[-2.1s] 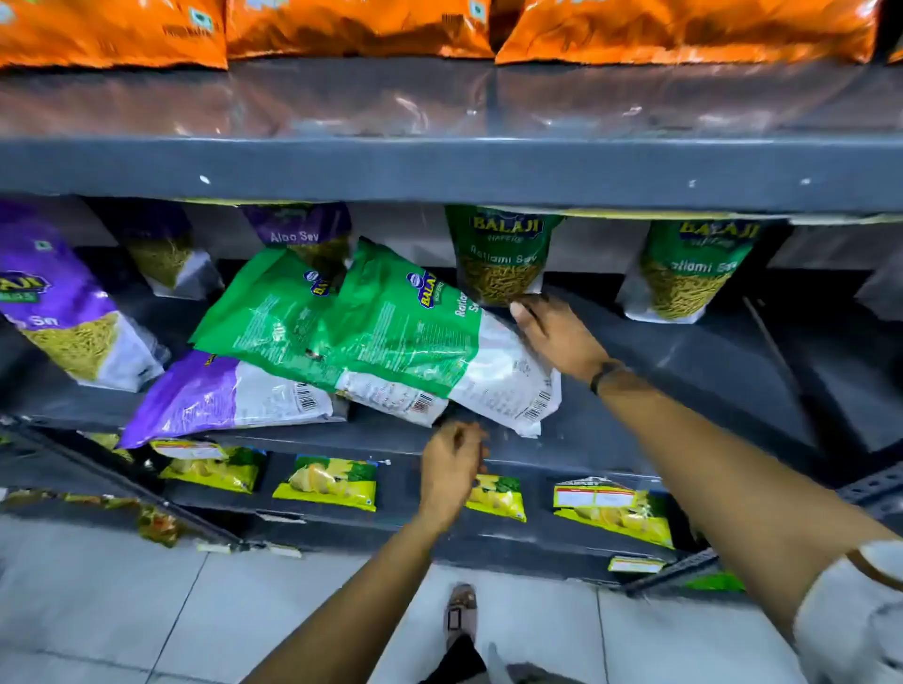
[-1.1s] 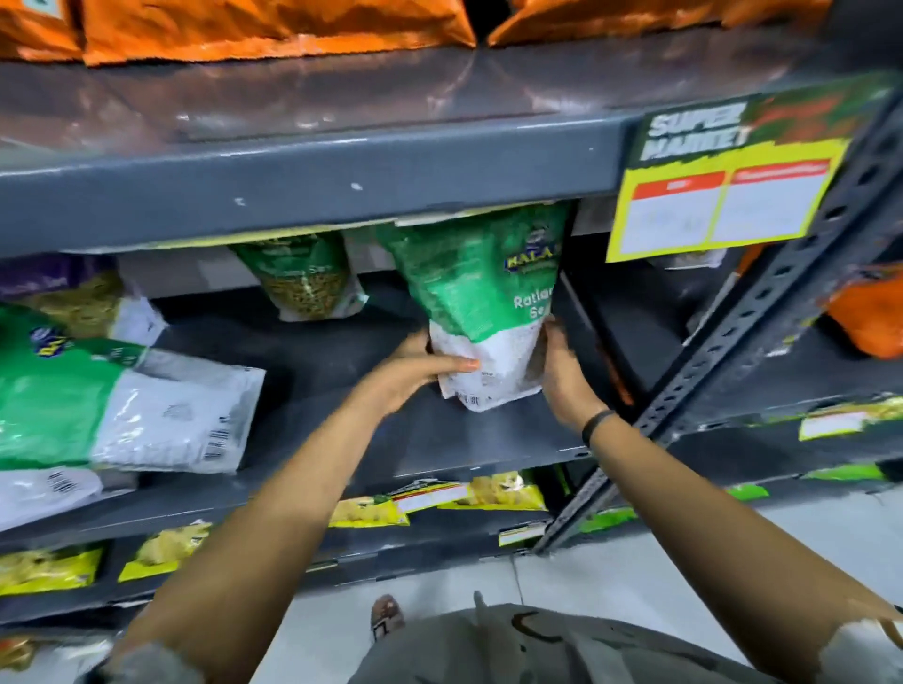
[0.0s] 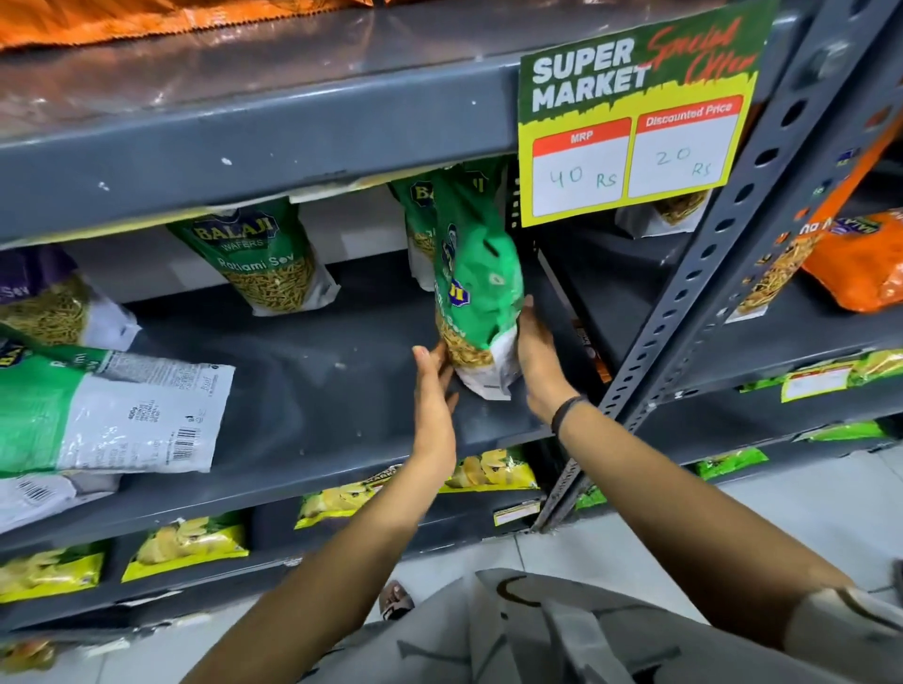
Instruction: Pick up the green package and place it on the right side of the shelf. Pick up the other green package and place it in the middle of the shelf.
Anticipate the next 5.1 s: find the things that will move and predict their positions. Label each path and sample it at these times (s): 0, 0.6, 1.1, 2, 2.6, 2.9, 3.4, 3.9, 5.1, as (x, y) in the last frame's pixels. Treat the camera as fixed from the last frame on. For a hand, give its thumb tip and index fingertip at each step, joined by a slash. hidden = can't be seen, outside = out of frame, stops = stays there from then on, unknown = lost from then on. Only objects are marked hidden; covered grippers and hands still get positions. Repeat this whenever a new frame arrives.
green Ratlami Sev package: (477, 282) (482, 276) (485, 276) (447, 286) stops
green Ratlami Sev package: (85, 412) (85, 412) (85, 412) (121, 392) (166, 342) (293, 301) (290, 306) (296, 324) (253, 308)
left hand: (417, 349)/(453, 335) (426, 252)/(461, 261) (423, 311)/(444, 318) (51, 474)/(55, 485) (112, 419)/(148, 413) (181, 357)/(204, 345) (138, 325)/(215, 311) (191, 399)/(245, 379) (195, 371)/(214, 373)
right hand: (523, 297)/(507, 305) (500, 353)/(514, 352) (543, 300)/(521, 305) (118, 345)/(143, 356) (130, 315)/(175, 340) (305, 322)/(297, 321) (288, 386)/(322, 379) (306, 333)/(295, 337) (342, 339)/(341, 339)

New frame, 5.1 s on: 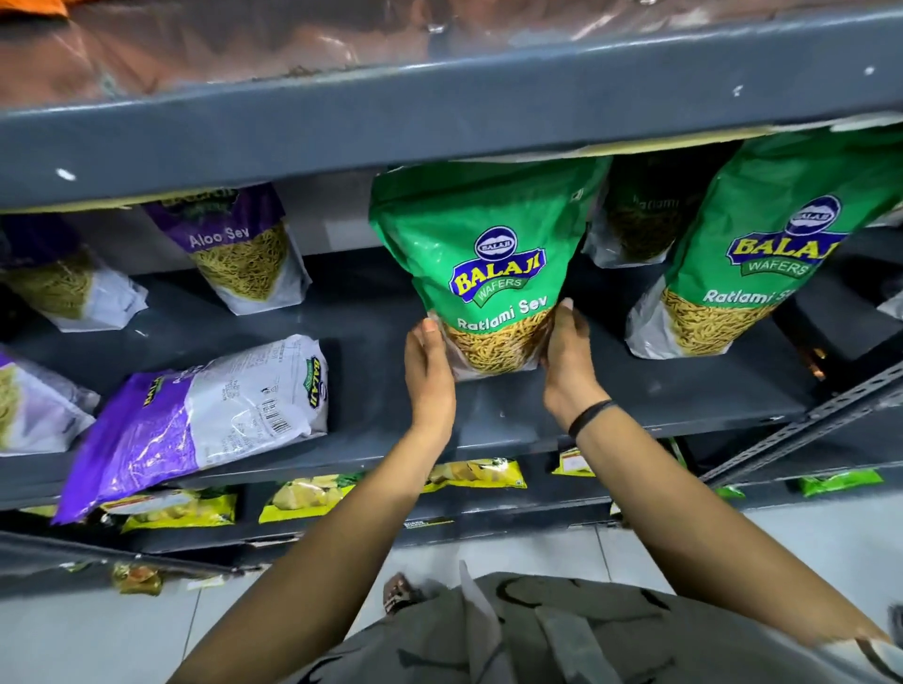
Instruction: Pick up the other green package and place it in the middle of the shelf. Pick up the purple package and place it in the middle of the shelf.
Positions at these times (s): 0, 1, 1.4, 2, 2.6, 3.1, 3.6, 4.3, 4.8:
green Ratlami Sev package: (490, 265) (389, 292) stops
purple Aloo Sev package: (198, 420) (237, 413) (246, 377) (231, 289) (208, 294) (211, 301) (202, 304) (161, 309) (161, 309)
left hand: (429, 323)/(447, 326) (200, 444)/(240, 452) (212, 426)/(219, 416) (153, 327)/(167, 324) (114, 329)/(187, 318) (139, 391)/(207, 389) (148, 287)/(219, 288) (86, 388)/(150, 380) outside
right hand: (564, 305)/(547, 306) (203, 359)/(238, 354) (245, 328)/(281, 337) (269, 328)/(273, 327) (206, 388)/(238, 372) (264, 320)/(267, 322) (253, 374)/(257, 365) (273, 372)/(274, 375) (34, 456)/(100, 391)

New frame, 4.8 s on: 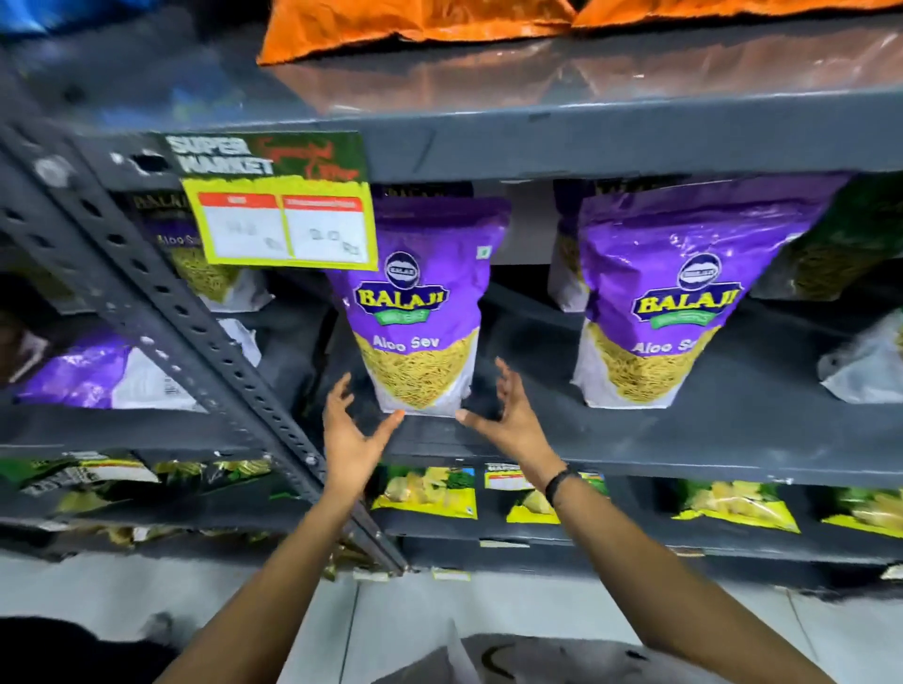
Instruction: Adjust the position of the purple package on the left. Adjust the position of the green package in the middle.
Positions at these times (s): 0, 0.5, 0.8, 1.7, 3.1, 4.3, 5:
green Ratlami Sev package: (868, 360) (868, 360) (868, 360) (868, 360) (868, 360) outside outside
purple Aloo Sev package: (680, 289) (680, 289) (680, 289) (661, 291) (625, 337) stops
purple Aloo Sev package: (412, 303) (419, 293) (422, 300) (406, 327) stops
left hand: (399, 415)/(352, 381) (412, 399)/(379, 362) (409, 410)/(377, 370) (605, 410)/(555, 350) (782, 458)/(765, 434) (896, 397)/(842, 370) outside
right hand: (457, 419)/(491, 366) (433, 400)/(464, 368) (435, 407)/(465, 374) (660, 403)/(705, 353) (898, 403)/outside outside outside

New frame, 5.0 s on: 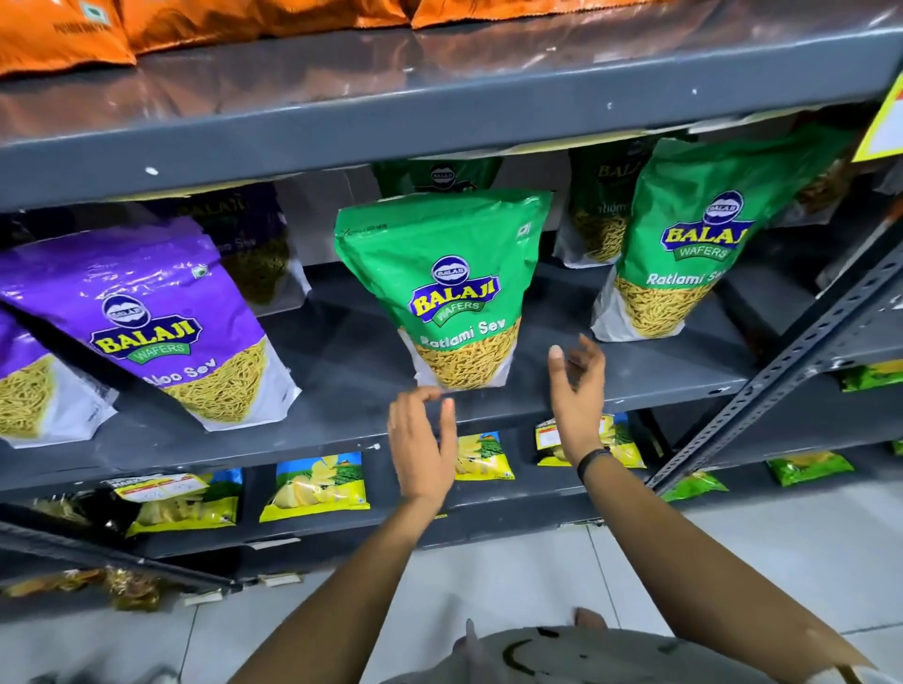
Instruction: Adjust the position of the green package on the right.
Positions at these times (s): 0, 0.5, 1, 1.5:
green Ratlami Sev package: (691, 236) (691, 236) (682, 243) (707, 265)
left hand: (444, 399)/(438, 393) (601, 318)/(575, 300) (622, 299)/(608, 286) (640, 322)/(620, 307)
right hand: (553, 351)/(574, 337) (709, 298)/(701, 299) (707, 304)/(701, 285) (728, 326)/(716, 305)

